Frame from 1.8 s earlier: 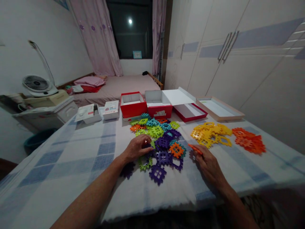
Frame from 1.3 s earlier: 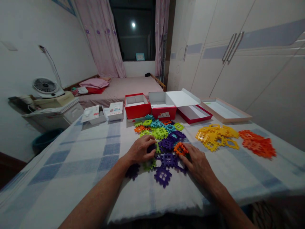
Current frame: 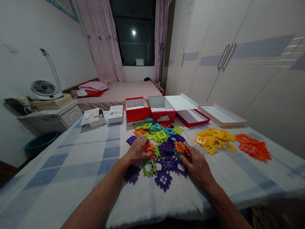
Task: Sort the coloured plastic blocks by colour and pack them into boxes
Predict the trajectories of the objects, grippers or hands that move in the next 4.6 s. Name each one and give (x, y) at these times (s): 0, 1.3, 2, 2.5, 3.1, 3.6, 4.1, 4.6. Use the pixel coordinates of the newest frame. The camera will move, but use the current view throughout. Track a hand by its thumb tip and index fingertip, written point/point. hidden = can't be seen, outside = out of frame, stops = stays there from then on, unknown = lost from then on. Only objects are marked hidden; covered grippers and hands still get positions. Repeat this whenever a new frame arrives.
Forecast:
bunch of orange blocks: (181, 148) (165, 144) (165, 153) (161, 168) (159, 144) (165, 137) (160, 142) (158, 142)
orange toothed block: (150, 150) (142, 136) (142, 137) (142, 138) (144, 138) (139, 136) (146, 139) (156, 141)
left hand: (151, 152)/(149, 146) (144, 135)/(145, 131) (143, 134)/(144, 132) (144, 134)/(145, 133) (146, 136)/(147, 132) (139, 132)/(139, 130) (146, 136)/(147, 132) (156, 142)/(157, 133)
right hand: (182, 156)/(184, 145) (172, 139)/(168, 134) (167, 148)/(162, 144) (162, 170)/(157, 161) (157, 138)/(156, 135) (164, 133)/(163, 132) (163, 136)/(159, 131) (159, 138)/(158, 135)

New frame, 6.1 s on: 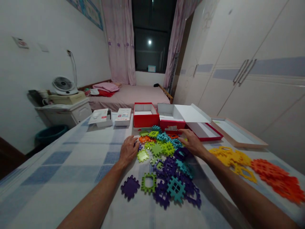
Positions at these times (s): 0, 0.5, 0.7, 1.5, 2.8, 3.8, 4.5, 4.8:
bunch of orange blocks: hidden hidden hidden (146, 144) (145, 140) (261, 156) (262, 160) (262, 160)
orange toothed block: (144, 139) (139, 146) (140, 146) (145, 146) hidden hidden hidden hidden
orange toothed block: (173, 135) (173, 135) (170, 135) (154, 143) hidden hidden hidden hidden
left hand: (138, 142)/(139, 139) (139, 140)/(141, 139) (139, 140)/(141, 141) (147, 147)/(150, 146) (142, 138)/(144, 133) (137, 138)/(139, 138) (139, 138)/(141, 139) (140, 137)/(142, 140)
right hand: (179, 137)/(178, 131) (153, 154)/(149, 143) (167, 139)/(166, 135) (159, 140)/(156, 143) (149, 138)/(150, 140) (264, 154)/(262, 152) (202, 165)/(200, 155) (179, 158)/(179, 145)

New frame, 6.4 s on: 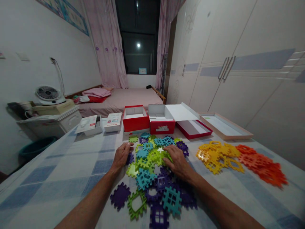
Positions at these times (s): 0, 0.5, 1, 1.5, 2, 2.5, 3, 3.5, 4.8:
bunch of teal blocks: hidden hidden (168, 140) (171, 139) (174, 136) (158, 140) (137, 145) (132, 145) (132, 145)
left hand: (131, 143)/(134, 146) (131, 143)/(134, 146) (131, 143)/(134, 145) (131, 143)/(135, 145) (131, 143)/(135, 145) (131, 142)/(134, 144) (140, 146)/(140, 138) (134, 145)/(133, 138) (132, 143)/(133, 141)
right hand: (166, 158)/(163, 151) (164, 161)/(160, 153) (166, 142)/(167, 135) (171, 141)/(169, 133) (172, 142)/(170, 132) (177, 153)/(171, 145) (141, 152)/(137, 141) (179, 145)/(182, 140) (178, 142)/(177, 140)

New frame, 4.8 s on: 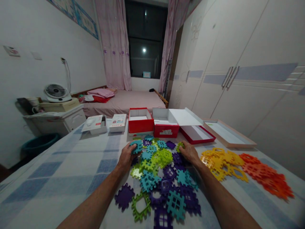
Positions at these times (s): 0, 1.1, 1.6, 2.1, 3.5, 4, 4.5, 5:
small bunch of teal blocks: (162, 144) (162, 144) (162, 144) (162, 144) (164, 142) (150, 145) stops
right hand: (181, 146)/(180, 145) (170, 147)/(169, 144) (177, 138)/(174, 136) (180, 144)/(183, 143) (166, 144)/(168, 141) (152, 149)/(153, 146) (153, 151)/(153, 146) (156, 149)/(153, 142)

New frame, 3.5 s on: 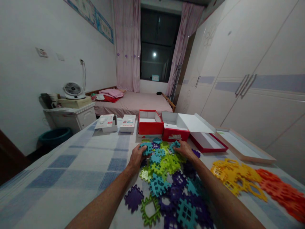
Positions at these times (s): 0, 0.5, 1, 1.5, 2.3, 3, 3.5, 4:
small bunch of teal blocks: (174, 146) (161, 149) (160, 152) (162, 150) (154, 160) (155, 146) hidden hidden
left hand: (147, 146)/(147, 144) (146, 145)/(146, 143) (146, 145)/(146, 143) (146, 146)/(146, 144) (146, 145)/(147, 143) (150, 145)/(151, 143) (148, 144)/(146, 139) (140, 143)/(139, 139)
right hand: (174, 148)/(176, 146) (161, 152)/(162, 149) (162, 154)/(162, 149) (165, 153)/(162, 146) (156, 160)/(156, 155) (154, 146)/(154, 144) (156, 149)/(159, 148) (170, 147)/(168, 144)

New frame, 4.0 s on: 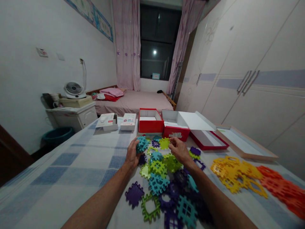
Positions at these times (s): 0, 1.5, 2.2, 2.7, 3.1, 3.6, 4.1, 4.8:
stack of teal blocks: (158, 184) (158, 184) (156, 182) (163, 172) (239, 188) (270, 207) (276, 213) (276, 213)
pile of yellow blocks: (237, 175) (237, 175) (237, 175) (237, 175) (237, 175) (237, 175) (237, 175) (233, 168)
right hand: (171, 145)/(168, 142) (160, 160)/(159, 158) (159, 179)/(156, 176) (165, 167)/(166, 164) (243, 181)/(241, 177) (278, 205)/(282, 201) (244, 189)/(250, 180) (216, 159)/(221, 155)

